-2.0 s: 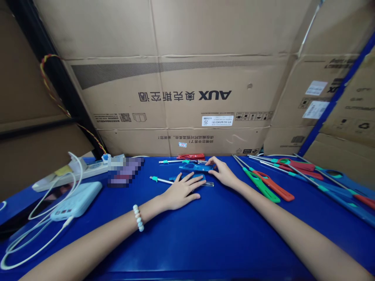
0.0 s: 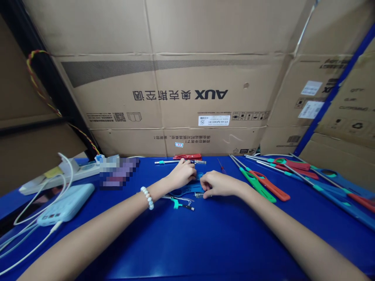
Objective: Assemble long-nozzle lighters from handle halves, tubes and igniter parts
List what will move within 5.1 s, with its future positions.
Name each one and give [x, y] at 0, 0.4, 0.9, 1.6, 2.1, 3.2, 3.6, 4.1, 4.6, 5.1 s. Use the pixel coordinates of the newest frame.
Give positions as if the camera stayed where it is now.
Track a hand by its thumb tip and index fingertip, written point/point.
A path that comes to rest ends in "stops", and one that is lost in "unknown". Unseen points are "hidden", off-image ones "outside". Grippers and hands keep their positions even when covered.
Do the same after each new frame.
clear gas tank: [202, 195] [201, 194] [200, 193] [172, 177] [175, 183] [166, 176] [164, 179] [166, 179] [166, 182] [169, 182]
left hand: [194, 176]/[194, 179] [191, 171]/[192, 174] [183, 181]/[188, 184] [189, 189]/[186, 188] [189, 194]/[182, 188] [181, 180]/[179, 185] [182, 184]/[179, 193] [182, 182]/[181, 191] [180, 186]/[180, 196] [181, 189]/[181, 198]
right hand: [204, 198]/[208, 193] [207, 199]/[208, 195] [211, 198]/[211, 196] [193, 189]/[192, 182] [186, 194]/[188, 196] [186, 184]/[185, 184] [185, 187]/[182, 187] [186, 186]/[184, 188] [185, 187]/[184, 193] [186, 187]/[186, 193]

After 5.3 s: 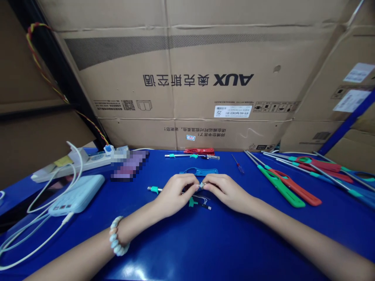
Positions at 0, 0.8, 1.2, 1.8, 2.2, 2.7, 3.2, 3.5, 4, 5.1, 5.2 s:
clear gas tank: [204, 186] [215, 167] [213, 170] [207, 184] [206, 184] stops
left hand: [200, 185]/[197, 195] [207, 193]/[207, 197] [201, 190]/[200, 196] [199, 182]/[199, 188] [198, 183]/[198, 189] [197, 185]/[198, 191] stops
right hand: [203, 185]/[202, 191] [212, 171]/[217, 174] [211, 176]/[213, 174] [205, 186]/[207, 187] [205, 186]/[206, 187] [206, 188]/[205, 189] stops

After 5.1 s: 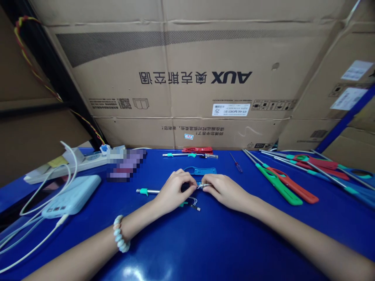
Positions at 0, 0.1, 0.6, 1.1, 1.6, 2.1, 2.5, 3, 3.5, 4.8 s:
metal nozzle tube with green collar and wired igniter: [155, 192] [155, 192] [155, 192] [156, 192] [148, 192] [148, 192] [148, 192] [174, 195] [177, 182] [177, 188]
clear gas tank: [204, 185] [204, 186] [203, 186] [204, 187] [204, 187] [205, 188] [206, 188] [206, 192] [208, 177] [208, 188]
left hand: [196, 186]/[197, 190] [195, 186]/[196, 191] [195, 186]/[196, 193] [196, 185]/[197, 192] [191, 179]/[194, 179] [190, 189]/[193, 190] [173, 182]/[178, 184] [169, 194]/[174, 197] [174, 182]/[182, 185] [173, 186]/[182, 190]
right hand: [204, 187]/[204, 190] [205, 188]/[204, 190] [203, 188]/[202, 191] [204, 188]/[203, 191] [202, 189]/[202, 190] [204, 192]/[205, 193] [204, 190]/[205, 191] [203, 195]/[201, 196] [206, 178]/[207, 182] [208, 187]/[209, 190]

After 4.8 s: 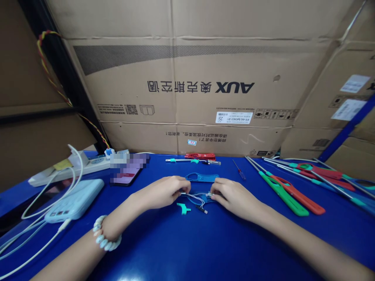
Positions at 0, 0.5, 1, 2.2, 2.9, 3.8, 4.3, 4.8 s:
metal nozzle tube with green collar and wired igniter: [182, 194] [183, 194] [183, 194] [155, 194] [155, 193] [159, 193] [163, 193] [164, 193]
left hand: [177, 192]/[186, 197] [177, 191]/[185, 196] [178, 191]/[185, 198] [191, 194]/[194, 201] [190, 195]/[194, 201] [192, 196]/[194, 202] [195, 199]/[202, 202] [199, 200]/[203, 200]
right hand: [211, 195]/[213, 198] [211, 196]/[215, 200] [212, 197]/[215, 202] [213, 199]/[214, 199] stops

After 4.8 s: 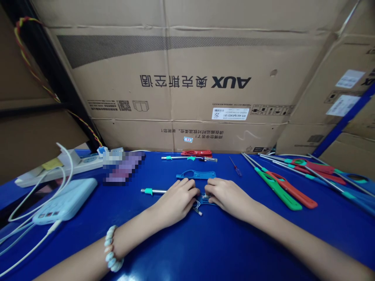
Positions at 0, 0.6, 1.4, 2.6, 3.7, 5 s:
metal nozzle tube with green collar and wired igniter: [159, 191] [159, 192] [158, 192] [179, 192] [149, 199] [154, 199]
green plastic trigger: hidden hidden hidden [187, 198] [197, 194] [199, 194]
left hand: [195, 197]/[199, 197] [193, 198]/[198, 199] [194, 194]/[199, 196] [185, 199]/[188, 198] [194, 193]/[197, 194] [192, 191]/[199, 190]
right hand: [210, 197]/[209, 198] [214, 194]/[210, 200] [215, 194]/[211, 197] [207, 196]/[207, 199] [207, 191]/[206, 194] [208, 194]/[209, 196]

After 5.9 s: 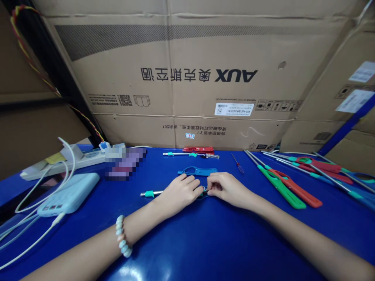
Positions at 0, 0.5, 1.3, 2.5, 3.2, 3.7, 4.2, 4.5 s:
metal nozzle tube with green collar and wired igniter: [158, 193] [157, 193] [151, 193] [152, 189] [151, 190] [150, 190] [178, 189] [178, 189]
left hand: [199, 189]/[198, 192] [199, 188]/[197, 191] [190, 194]/[196, 198] [183, 193]/[201, 198] [182, 193]/[200, 198] [184, 192]/[201, 198] [182, 176]/[191, 174] [181, 177]/[187, 180]
right hand: [210, 192]/[212, 195] [210, 193]/[212, 195] [216, 197]/[212, 199] [215, 174]/[211, 168] [222, 190]/[224, 187] [224, 190]/[225, 187] [223, 188]/[222, 183] [216, 173]/[211, 166]

